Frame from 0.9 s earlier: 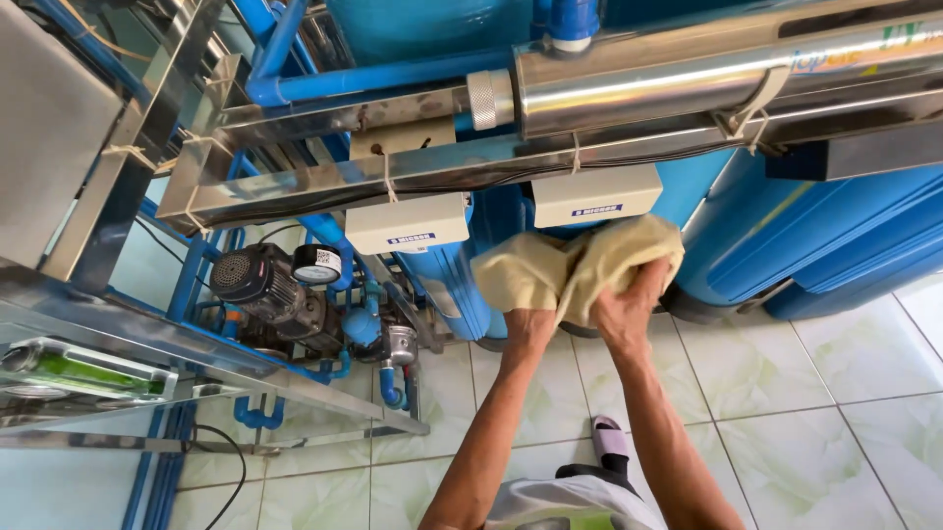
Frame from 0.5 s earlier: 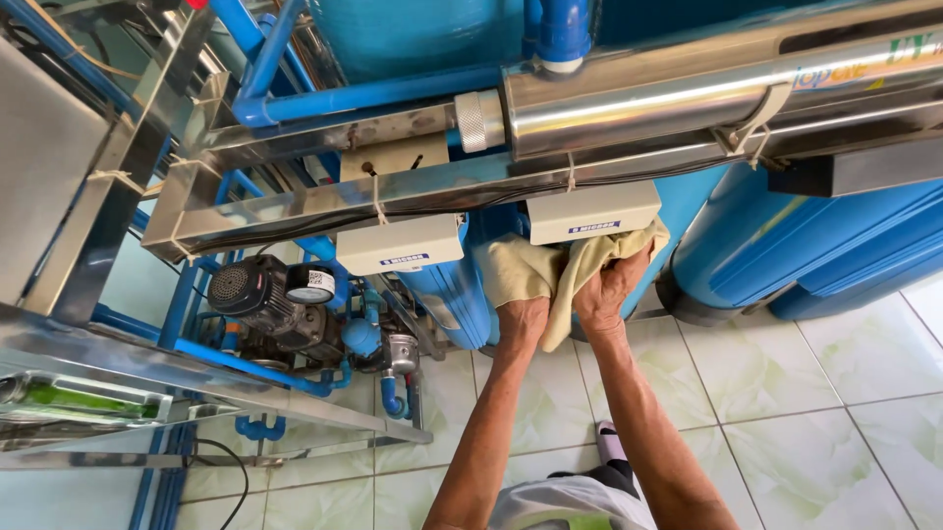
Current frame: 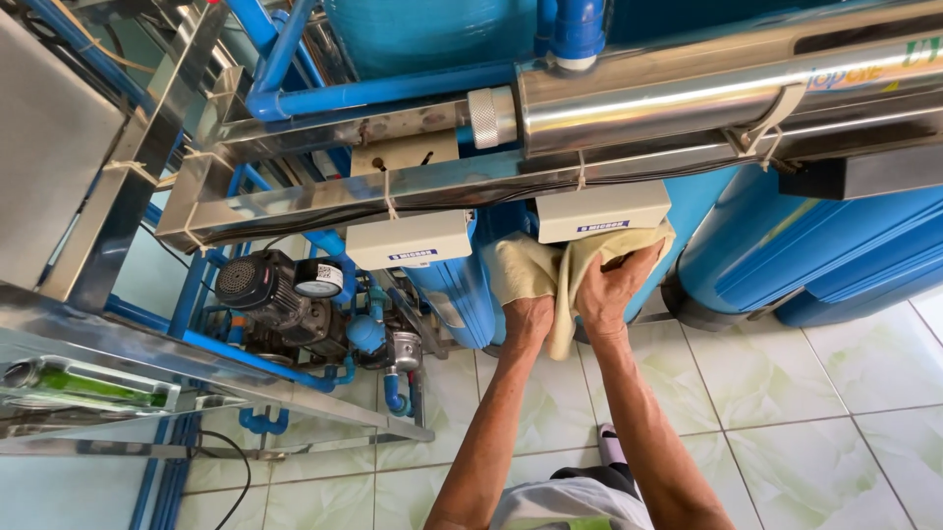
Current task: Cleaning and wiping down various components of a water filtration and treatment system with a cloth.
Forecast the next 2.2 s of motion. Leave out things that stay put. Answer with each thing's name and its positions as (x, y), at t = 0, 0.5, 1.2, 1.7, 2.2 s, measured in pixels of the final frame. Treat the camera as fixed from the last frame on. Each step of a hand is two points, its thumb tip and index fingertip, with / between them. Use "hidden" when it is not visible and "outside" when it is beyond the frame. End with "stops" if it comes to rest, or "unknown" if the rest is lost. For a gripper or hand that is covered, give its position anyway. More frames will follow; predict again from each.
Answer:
pale yellow cloth: (572, 275) (577, 285) (579, 292) (583, 287) (585, 295)
left hand: (552, 292)/(549, 292) (559, 312)/(556, 317) (558, 319)/(559, 323) stops
right hand: (595, 246)/(645, 224) (598, 262)/(648, 235) (593, 265)/(640, 231) (590, 261)/(638, 232) (615, 258)/(631, 242)

